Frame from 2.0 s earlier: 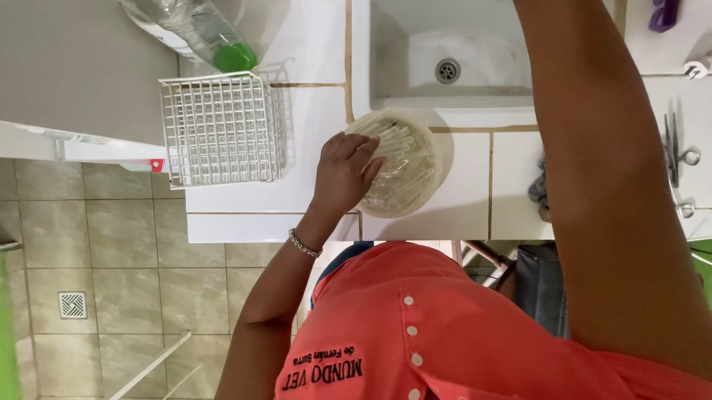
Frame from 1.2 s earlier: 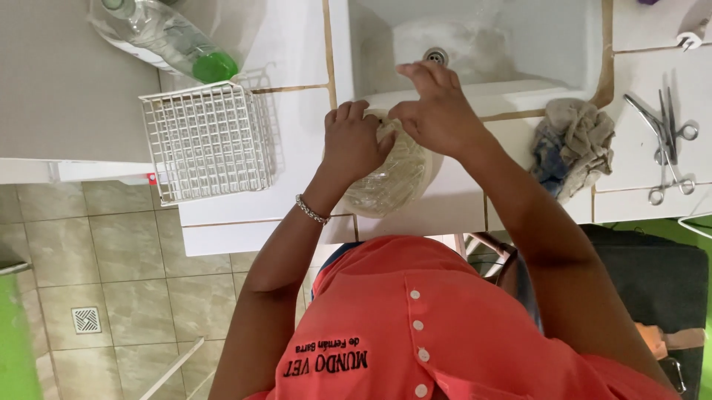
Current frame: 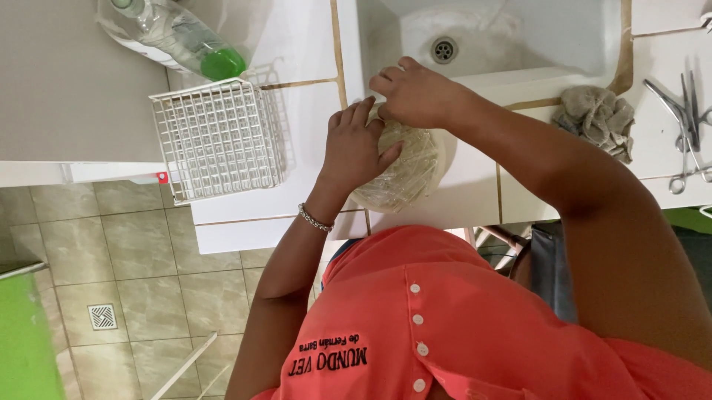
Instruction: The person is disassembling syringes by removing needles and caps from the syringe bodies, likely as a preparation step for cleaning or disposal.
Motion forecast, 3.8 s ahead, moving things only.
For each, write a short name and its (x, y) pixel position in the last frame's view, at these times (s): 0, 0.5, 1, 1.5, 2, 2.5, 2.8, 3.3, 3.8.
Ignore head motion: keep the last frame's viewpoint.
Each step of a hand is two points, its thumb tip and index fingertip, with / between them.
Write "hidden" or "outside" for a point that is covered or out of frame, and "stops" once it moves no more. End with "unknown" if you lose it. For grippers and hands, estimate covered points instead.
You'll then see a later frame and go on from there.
round plastic bowl of clear tubes: (393, 158) (393, 158) (393, 158) (398, 161) (471, 79) outside outside outside outside
thin wire brush with black tip: hidden (414, 112) (468, 99) (450, 155) (505, 106) (573, 47) (577, 54) (595, 56) (561, 41)
left hand: (400, 144)/(381, 121) (401, 146)/(386, 124) (403, 142)/(385, 107) (324, 154)/(330, 137) (400, 56)/(401, 44) outside outside outside outside
right hand: (398, 114)/(395, 118) (429, 98)/(430, 98) (486, 85)/(502, 74) (448, 144)/(444, 139) (506, 91)/(505, 82) (572, 33)/(568, 25) (577, 41)/(574, 33) (596, 41)/(589, 37) (559, 30)/(558, 19)

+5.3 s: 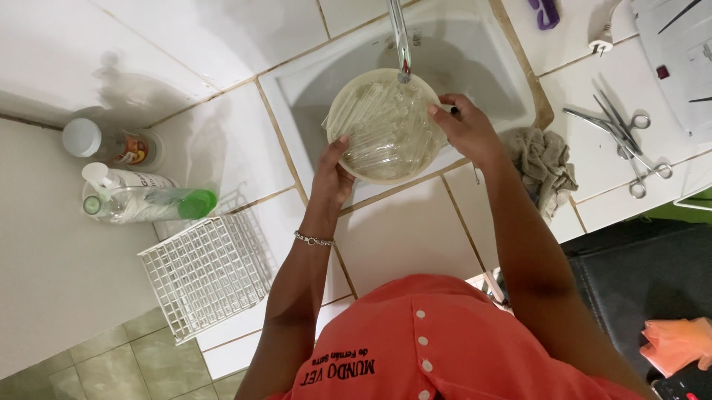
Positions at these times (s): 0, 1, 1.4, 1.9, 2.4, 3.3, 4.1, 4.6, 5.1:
round plastic bowl of clear tubes: (385, 126) (390, 128) (390, 129) (384, 134) (380, 147) (368, 249) stops
thin wire brush with black tip: (463, 133) (467, 188) hidden hidden hidden hidden (395, 222) (390, 226) (389, 228)
left hand: (346, 135)/(355, 131) (350, 136)/(360, 136) (351, 138)/(358, 132) (347, 145)/(355, 143) (340, 163)/(348, 161) (333, 277)/(328, 267) (362, 230)/(356, 235) (364, 217)/(359, 218) (370, 224)/(364, 220)
right hand: (433, 106)/(442, 102) (443, 125)/(435, 138) (448, 37)/(474, 19) unknown

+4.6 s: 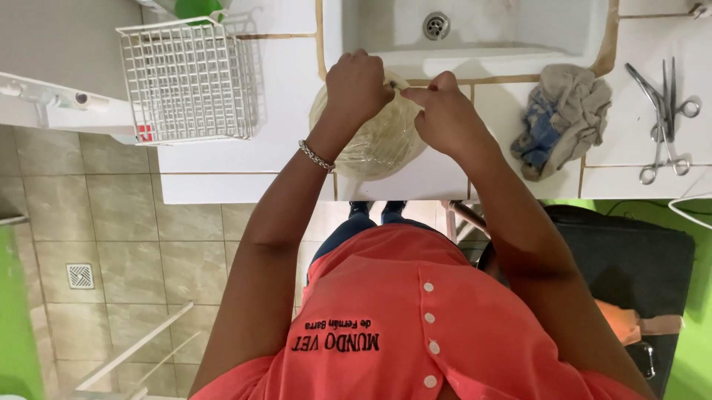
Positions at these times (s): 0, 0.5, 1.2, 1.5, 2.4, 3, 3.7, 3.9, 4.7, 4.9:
thin wire brush with black tip: (407, 96) (408, 94) (409, 92) (407, 91) (395, 94) (378, 82) (416, 82) (395, 83) (382, 81) (382, 81)
clear tube: hidden (390, 67) (342, 57) (336, 55) (357, 70) (370, 80) (311, 62) (321, 84) hidden hidden
left hand: (381, 86)/(375, 85) (391, 76)/(386, 69) (334, 40)/(341, 39) (329, 46)/(333, 39) (348, 65)/(352, 58) (359, 75)/(360, 69) (307, 53)/(306, 36) (314, 72)/(323, 44) (355, 157)/(366, 111) (355, 156)/(367, 113)
right hand: (426, 113)/(406, 92) (424, 99)/(410, 88) (409, 89)/(410, 84) (429, 97)/(432, 99) (421, 100)/(424, 102) (401, 87)/(405, 85) (439, 83)/(441, 81) (405, 85)/(404, 81) (370, 174)/(376, 175) (368, 165)/(366, 166)

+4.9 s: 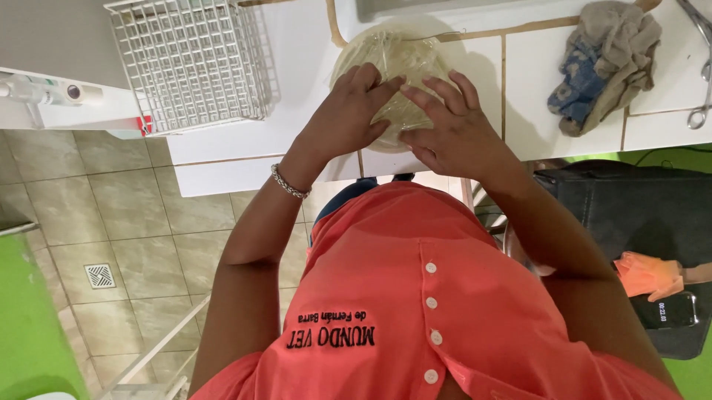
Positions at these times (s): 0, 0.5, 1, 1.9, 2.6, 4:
white cotton wad: hidden hidden (401, 122) (399, 53) (406, 52) (399, 106)
clear tube: hidden hidden hidden (398, 72) (389, 38) outside
left hand: (386, 128)/(400, 79) (380, 143)/(393, 95) (385, 143)/(406, 80) (396, 65)/(400, 42) (388, 28)/(387, 31) (370, 38)/(386, 26)
right hand: (406, 136)/(404, 138) (399, 132)/(418, 139) (411, 103)/(414, 105) (407, 58)/(395, 48) (422, 63)/(404, 54) (434, 40)/(432, 30)

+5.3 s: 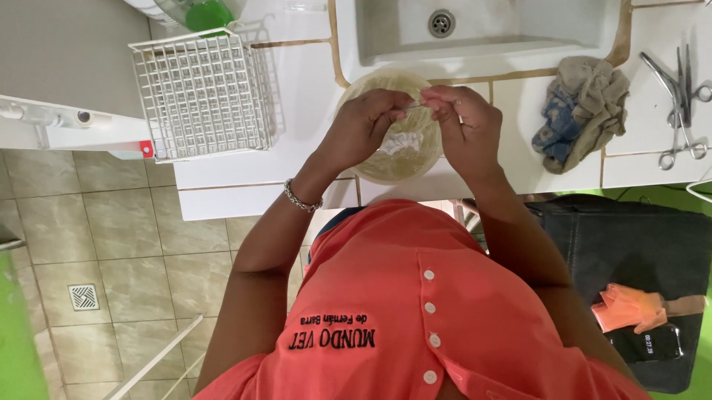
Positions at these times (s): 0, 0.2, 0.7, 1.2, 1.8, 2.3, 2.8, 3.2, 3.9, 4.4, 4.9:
thin wire brush with black tip: (416, 106) (436, 95) (435, 86) (430, 85) (369, 99) (365, 95) (363, 93) (366, 92) (370, 87) (366, 90) (367, 93)
white cotton wad: (400, 142) (400, 142) (400, 142) (400, 142) (400, 142) (418, 83) (397, 84) (406, 79) (415, 87) (428, 98) hidden
clear tube: (405, 108) (388, 106) (395, 110) (389, 111) (357, 118) (356, 107) (358, 106) (362, 101) (396, 94) (397, 101) (346, 35)
left hand: (401, 110)/(411, 101) (390, 109)/(400, 102) (398, 108)/(411, 107) (384, 113)/(397, 111) (360, 110)/(366, 103) (358, 96)/(363, 89) (362, 96)/(366, 84) (367, 90)/(372, 81) (401, 98)/(408, 77) (398, 107)/(405, 91) (331, 46)/(342, 37)
right hand: (438, 97)/(430, 94) (480, 77)/(469, 75) (475, 53)/(464, 49) (474, 45)/(466, 37) (387, 106)/(396, 68) (417, 97)/(418, 80) (403, 79)/(400, 86) (413, 73)/(412, 72) (412, 88)/(397, 78) (413, 89)/(407, 87) (398, 129)/(395, 122)

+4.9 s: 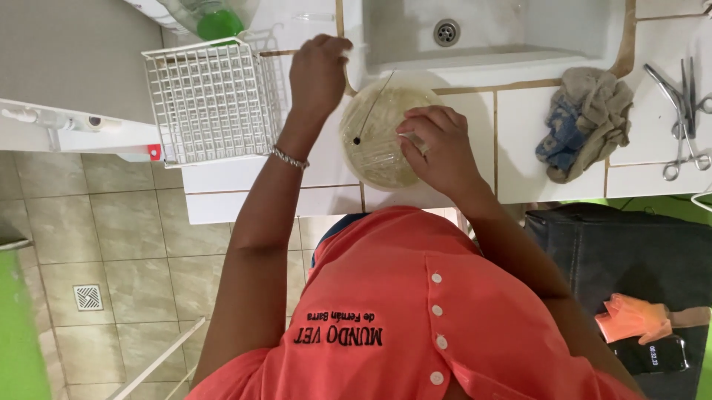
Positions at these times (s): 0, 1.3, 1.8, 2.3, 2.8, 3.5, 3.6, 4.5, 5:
thin wire brush with black tip: (374, 104) (367, 105) (389, 109) (398, 103) (444, 106) (428, 101) (435, 98) (434, 94) (405, 97)
clear tube: (354, 48) (314, 19) stops
clear tube: hidden (354, 109) (354, 101) (370, 96) (370, 84) (374, 99) (372, 97) (364, 97) (358, 109)
left hand: (339, 57)/(350, 49) (345, 129)/(343, 114) (344, 116)/(345, 103) (368, 115)/(371, 111) (384, 92)/(382, 89) (383, 103)/(374, 96) (382, 102)/(374, 96) (368, 103)/(365, 97) (365, 122)/(362, 110)
right hand: (404, 139)/(401, 133) (385, 86)/(380, 83) (425, 87)/(419, 84) (422, 98)/(421, 96) (505, 103)/(497, 102) (483, 97)/(479, 97) (492, 95)/(485, 95) (492, 87)/(486, 88) (440, 93)/(438, 85)

